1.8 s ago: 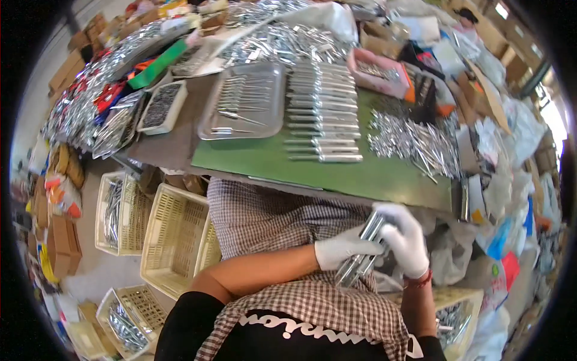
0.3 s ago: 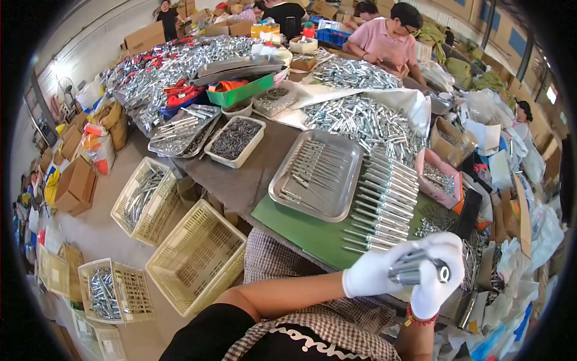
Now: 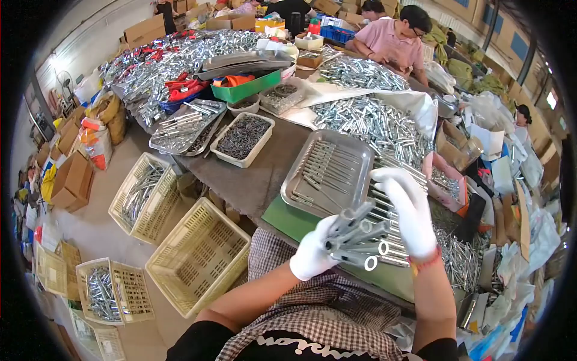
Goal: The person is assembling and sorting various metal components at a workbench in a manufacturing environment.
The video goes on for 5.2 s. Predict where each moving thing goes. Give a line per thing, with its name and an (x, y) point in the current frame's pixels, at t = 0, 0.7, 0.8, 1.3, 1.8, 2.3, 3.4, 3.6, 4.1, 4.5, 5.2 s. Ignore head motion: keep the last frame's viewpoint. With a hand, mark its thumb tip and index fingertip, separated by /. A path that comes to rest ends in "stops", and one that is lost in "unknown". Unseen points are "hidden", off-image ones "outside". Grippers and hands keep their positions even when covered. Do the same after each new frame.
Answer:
bundle of silver metal tubes: (352, 238) (335, 242) (335, 244) (332, 255) (331, 257) (329, 254) (323, 249) (325, 249) (322, 247) (326, 246) (331, 244)
thin metal rod with thick end: hidden (360, 165) (369, 162) (353, 208) hidden hidden hidden hidden hidden hidden hidden
thin metal rod with thick end: hidden hidden (318, 176) (318, 176) (318, 176) (320, 182) (390, 208) (369, 221) (352, 221) hidden hidden
left hand: (353, 252)/(345, 216) (332, 248)/(324, 219) (331, 250)/(324, 220) (327, 244)/(329, 232) (317, 238)/(325, 234) (312, 228)/(321, 229) (303, 221)/(317, 222) (307, 224)/(318, 225) (306, 221)/(320, 225) (304, 224)/(318, 224) (322, 235)/(320, 221)
right hand: (375, 196)/(372, 179) (349, 160)/(349, 144) (375, 154)/(373, 130) (360, 210)/(355, 187) (356, 198)/(350, 182) (319, 184)/(323, 180) (398, 215)/(403, 190) (371, 227)/(375, 210) (356, 233)/(353, 215) (329, 174)/(328, 174) (326, 184)/(326, 181)

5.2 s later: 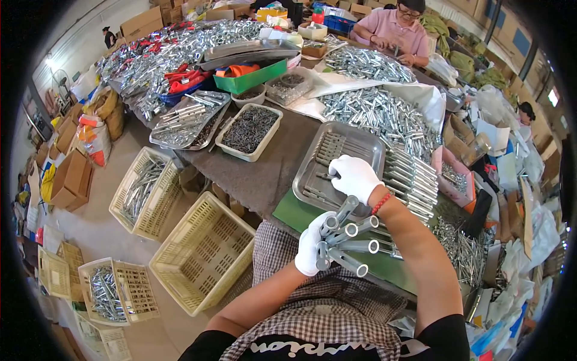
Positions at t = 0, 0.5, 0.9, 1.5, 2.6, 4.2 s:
thin metal rod with thick end: (334, 180) (330, 183) (351, 161) (361, 201) hidden hidden
thin metal rod with thick end: hidden hidden (333, 167) (333, 167) (333, 167) (354, 207)
left hand: (332, 231)/(329, 217) (328, 228)/(331, 217) (337, 240)/(328, 212) (340, 239)/(335, 214) (345, 245)/(336, 215) (341, 238)/(327, 208)
right hand: (335, 179)/(335, 175) (331, 183)/(331, 178) (351, 148)/(348, 132) (367, 203)/(367, 182) (359, 162)/(351, 159) (360, 213)/(357, 199)

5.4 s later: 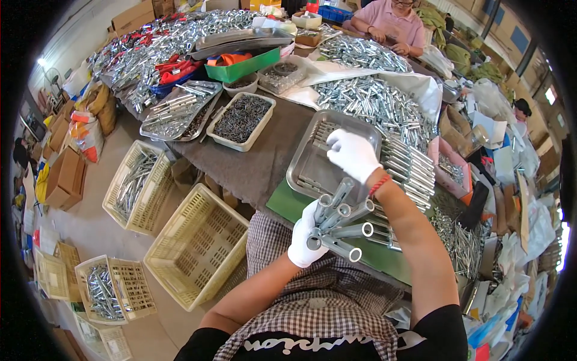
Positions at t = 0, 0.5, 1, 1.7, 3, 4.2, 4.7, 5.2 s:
bundle of silver metal tubes: (336, 224) (325, 218) (322, 212) (337, 223) (335, 213) (340, 213) (338, 208) (335, 206)
thin metal rod with thick end: (331, 151) (399, 189) (367, 196) hidden hidden hidden hidden hidden
thin metal rod with thick end: hidden (337, 151) (337, 151) (336, 148) (332, 200) hidden hidden hidden
thin metal rod with thick end: hidden hidden hidden hidden (335, 149) (332, 145) (336, 139) (405, 198)
left hand: (341, 232)/(324, 200) (335, 225)/(323, 199) (341, 217)/(324, 202) (341, 232)/(325, 200) (348, 225)/(329, 193) (343, 230)/(330, 201) (345, 228)/(329, 196) (343, 219)/(332, 198)
right hand: (335, 150)/(336, 141) (401, 196)/(404, 164) (369, 204)/(364, 183) (344, 142)/(342, 140) (341, 210)/(323, 186) (332, 144)/(333, 135) (338, 141)/(338, 132) (406, 205)/(422, 153)

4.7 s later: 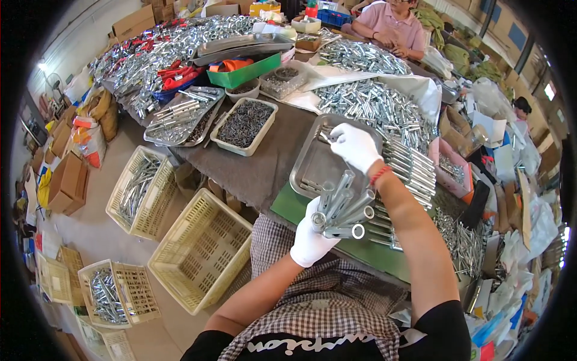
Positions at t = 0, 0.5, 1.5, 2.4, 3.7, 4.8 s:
bundle of silver metal tubes: (339, 209) (336, 208) (331, 201) (439, 252) (450, 231) (397, 236)
thin metal rod with thick end: (335, 143) (402, 196) (365, 206) hidden hidden hidden
left hand: (347, 229)/(330, 198) (344, 221)/(333, 200) (337, 221)/(324, 197) (419, 265)/(427, 239) (435, 237)/(454, 214) (403, 259)/(403, 239)
right hand: (338, 144)/(337, 136) (403, 204)/(417, 152) (368, 217)/(365, 180) (430, 248)/(472, 229) (439, 244)/(459, 209) (447, 263)/(451, 251)

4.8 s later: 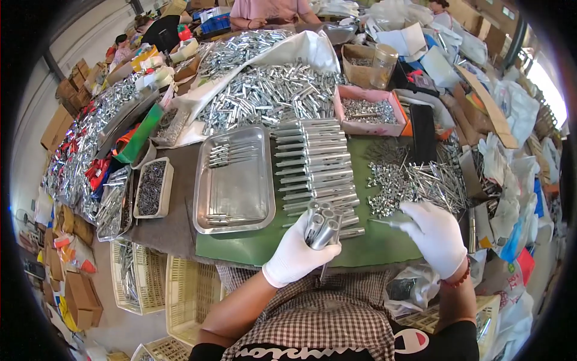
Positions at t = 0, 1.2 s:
bundle of silver metal tubes: (322, 227) (281, 227)
silver tube with protruding rod: (399, 226) (318, 137)
left hand: (340, 249)/(333, 226) (306, 246)/(299, 226)
right hand: (406, 226)/(406, 210) (330, 144)/(328, 135)

